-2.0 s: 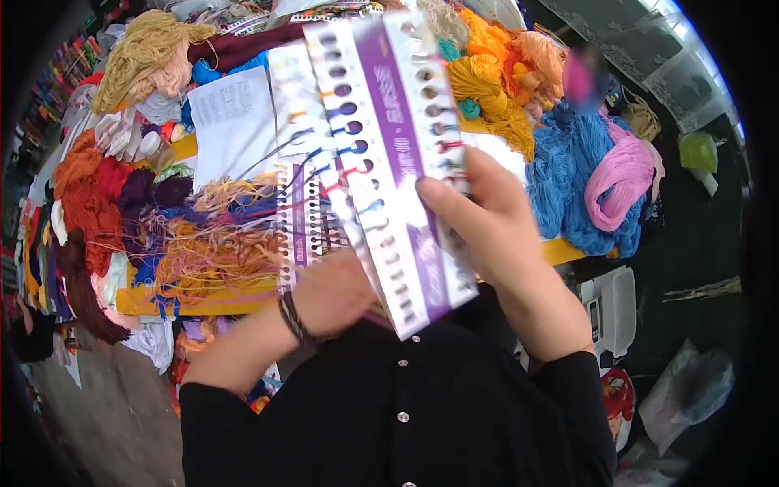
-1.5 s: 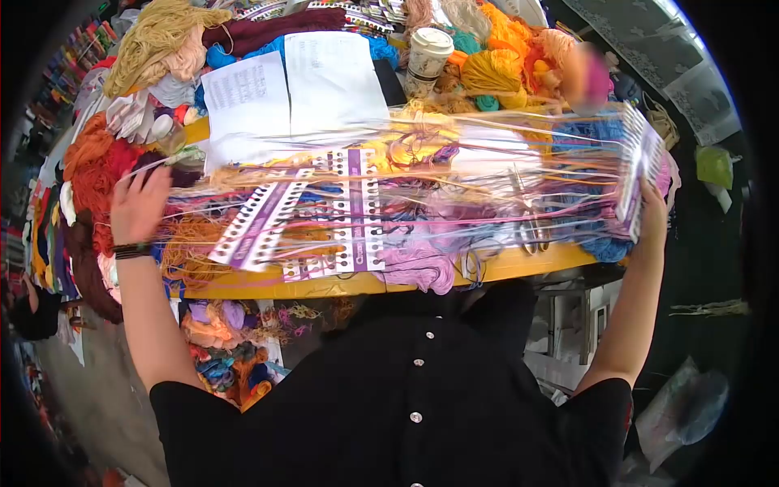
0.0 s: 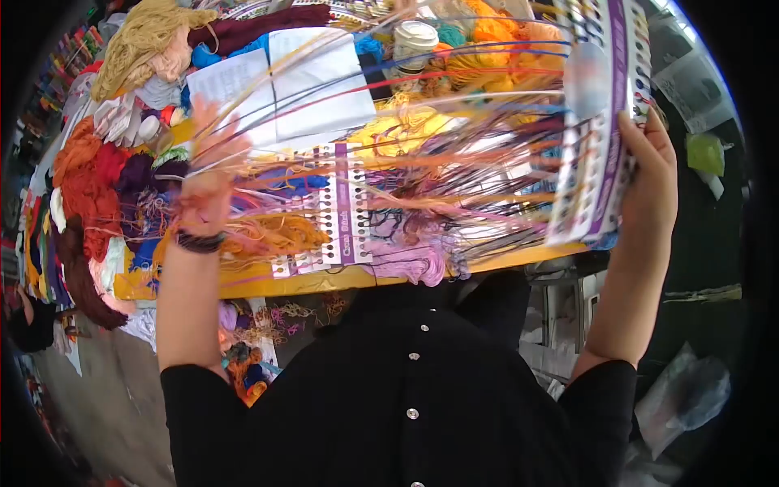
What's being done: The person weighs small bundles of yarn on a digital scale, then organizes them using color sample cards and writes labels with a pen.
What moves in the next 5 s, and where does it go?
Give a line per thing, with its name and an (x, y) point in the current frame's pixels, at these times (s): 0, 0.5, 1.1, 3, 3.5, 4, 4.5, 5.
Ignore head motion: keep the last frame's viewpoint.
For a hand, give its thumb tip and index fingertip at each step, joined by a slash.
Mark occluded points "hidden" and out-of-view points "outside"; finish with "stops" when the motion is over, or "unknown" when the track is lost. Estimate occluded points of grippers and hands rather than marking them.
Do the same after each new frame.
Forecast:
bunch of sample cards with thin multicolored threads: (602, 122) (741, 215) hidden hidden hidden hidden hidden hidden
sample cards with blue, yellow, orange and pink threads: (343, 205) (343, 205) (343, 205) (343, 205) (343, 205) (343, 205) (343, 205) (346, 168)
left hand: (231, 146)/(216, 108) (183, 174)/(183, 164) (433, 261)/(453, 240) (467, 236)/(462, 221) unknown

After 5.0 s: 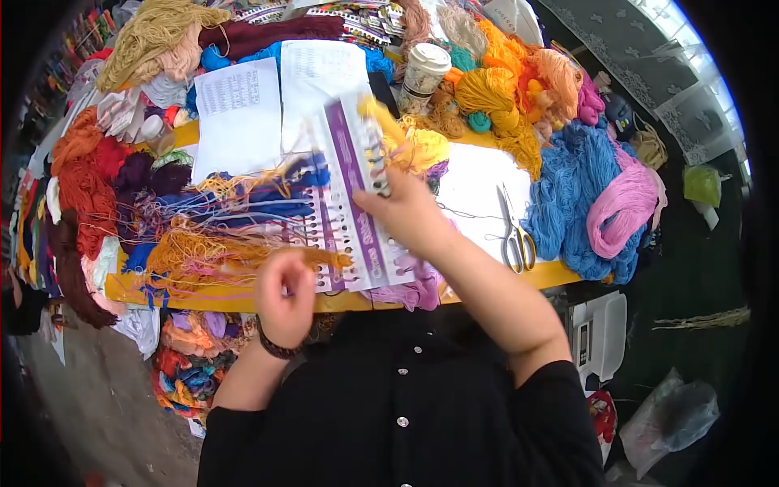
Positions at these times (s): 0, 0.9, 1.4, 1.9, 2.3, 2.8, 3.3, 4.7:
sample cards with blue, yellow, orange and pink threads: (353, 192) (585, 179) (349, 234) (348, 238) (362, 227) (342, 236) (318, 247) (443, 194)
left hand: (322, 277)/(316, 258) (121, 227)/(133, 219) (265, 192)/(281, 158) (279, 206)/(329, 179) (262, 245)/(293, 210) (248, 228)/(251, 229) (271, 247)/(274, 239) (183, 217)/(205, 198)
right hand: (355, 199)/(358, 192) (593, 177)/(592, 176) (366, 232)/(362, 221) (365, 231)/(353, 217) (378, 214)/(371, 201) (348, 216)/(337, 219) (322, 234)/(315, 236) (461, 192)/(458, 178)

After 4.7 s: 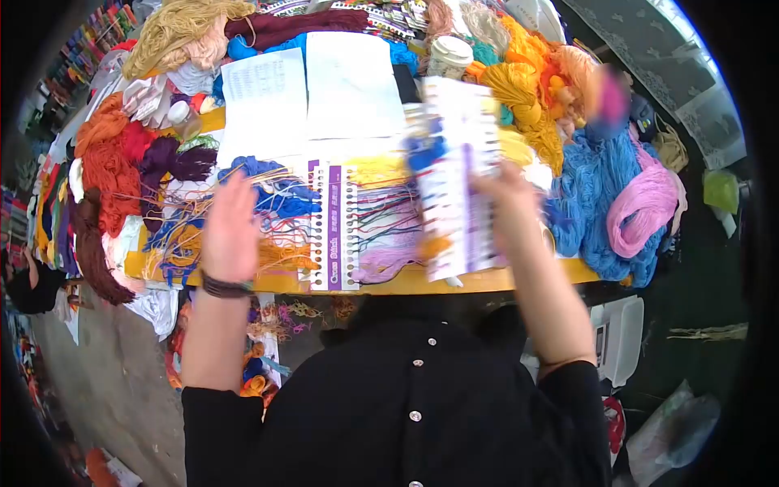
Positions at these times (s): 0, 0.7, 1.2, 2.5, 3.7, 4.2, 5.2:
sample cards with blue, yellow, orange and pink threads: (463, 179) (376, 227) (435, 185) (621, 102) (366, 220) (393, 198) (444, 184)
sample card with blue, yellow, orange and pink threads: (331, 226) (331, 226) (331, 226) (331, 226) (331, 226) (331, 226) (175, 217)
left hand: (208, 192)/(230, 177) (334, 184)/(367, 175) (343, 216)/(351, 206) (207, 171)/(194, 147) (269, 176)/(311, 147) (301, 223)/(360, 199) (162, 215)/(165, 199)
right hand: (479, 175)/(477, 163) (378, 227)/(371, 199) (441, 185)/(442, 165) (626, 102)/(623, 89) (370, 234)/(367, 199) (390, 208)/(390, 177) (450, 183)/(445, 166)

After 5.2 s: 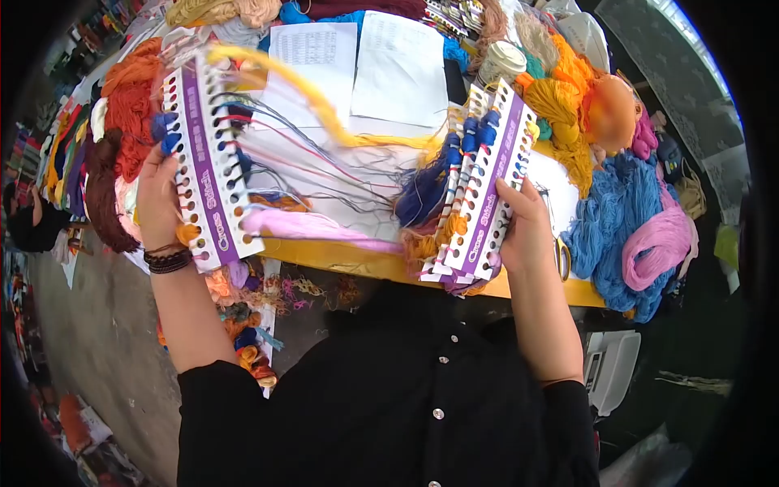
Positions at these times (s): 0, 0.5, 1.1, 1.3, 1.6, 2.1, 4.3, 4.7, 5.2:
sample cards with blue, yellow, orange and pink threads: (493, 183) (418, 218) (404, 210) (422, 220) (426, 217) (430, 212) hidden hidden (158, 446)
sample card with blue, yellow, orange and pink threads: (207, 164) (347, 212) (375, 227) (384, 238) (387, 236) (393, 230) hidden hidden hidden
small white paper scrap: hidden hidden hidden hidden hidden hidden (438, 325) (444, 251) (445, 161)
left hand: (192, 160)/(198, 145) (316, 211)/(302, 178) (317, 158)/(362, 139) (339, 162)/(402, 152) (359, 165)/(406, 157) (353, 168)/(411, 157) unknown
right hand: (501, 182)/(497, 165) (430, 209)/(427, 184) (416, 233)/(420, 191) (425, 235)/(427, 192) (430, 231)/(434, 187) (434, 225)/(441, 182) (451, 326)/(442, 309) (422, 321)/(417, 322) (437, 164)/(432, 153)

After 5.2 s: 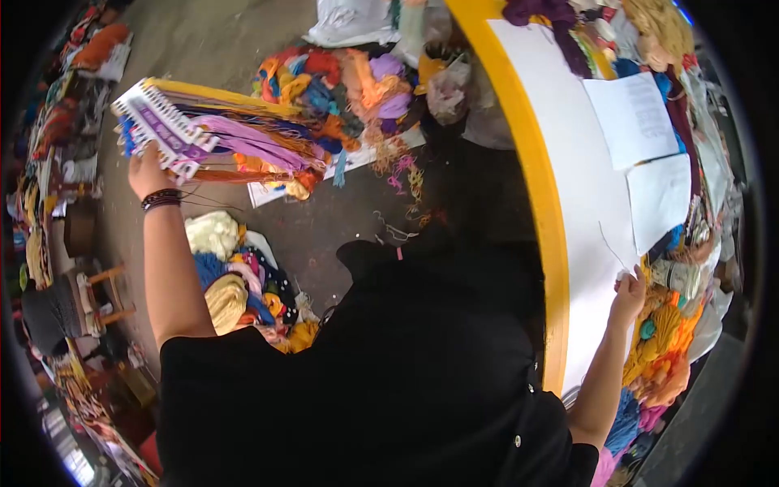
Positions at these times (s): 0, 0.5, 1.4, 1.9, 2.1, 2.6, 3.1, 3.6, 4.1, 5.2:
sample cards with blue, yellow, orange and pink threads: (164, 125) (132, 205) (224, 227) (240, 247) hidden hidden hidden hidden hidden hidden
small white paper scrap: (622, 275) (621, 271) (648, 296) (617, 308) (601, 314) (541, 330) hidden hidden hidden hidden
left hand: (154, 141)/(151, 139) (129, 215)/(128, 219) (208, 238)/(216, 242) (245, 194)/(243, 190) (337, 163)/(338, 160) (546, 314)/(548, 312) (547, 171)/(562, 143) (568, 154)/(583, 127) (573, 147)/(579, 122) outside
right hand: (627, 275)/(631, 266) (628, 260)/(628, 257) (652, 294)/(652, 291) (622, 341)/(627, 335) (618, 346)/(623, 336) (553, 339)/(568, 326) (571, 332)/(595, 324) (609, 270)/(628, 259) (608, 259)/(626, 250) (598, 67)/(609, 62)

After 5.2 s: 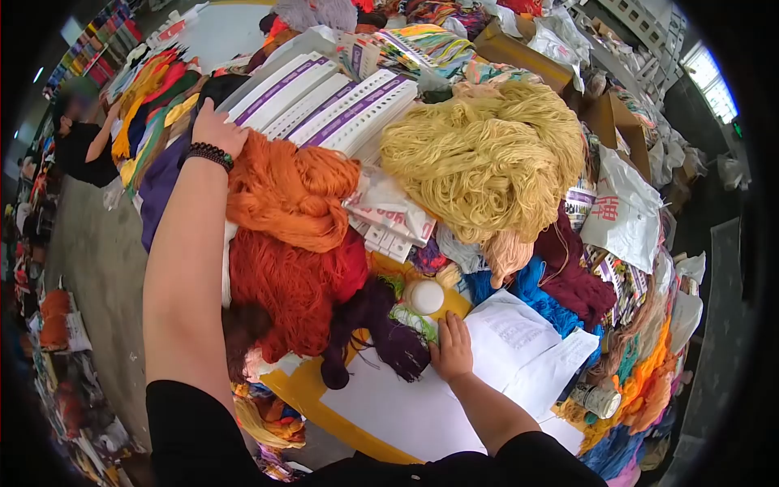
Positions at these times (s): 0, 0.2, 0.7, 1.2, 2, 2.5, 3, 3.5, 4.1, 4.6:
bunch of empty white and purple sample cards: (274, 91) (274, 91) (285, 90) (291, 84) (291, 76) (208, 85) (353, 439) outside outside outside
left hand: (234, 128)/(233, 116) (241, 134)/(228, 103) (241, 121)/(232, 111) (246, 97)/(245, 99) (250, 83)/(251, 82) (158, 169)/(164, 156) (329, 475)/(326, 458) outside/(481, 478) outside/(553, 484) outside

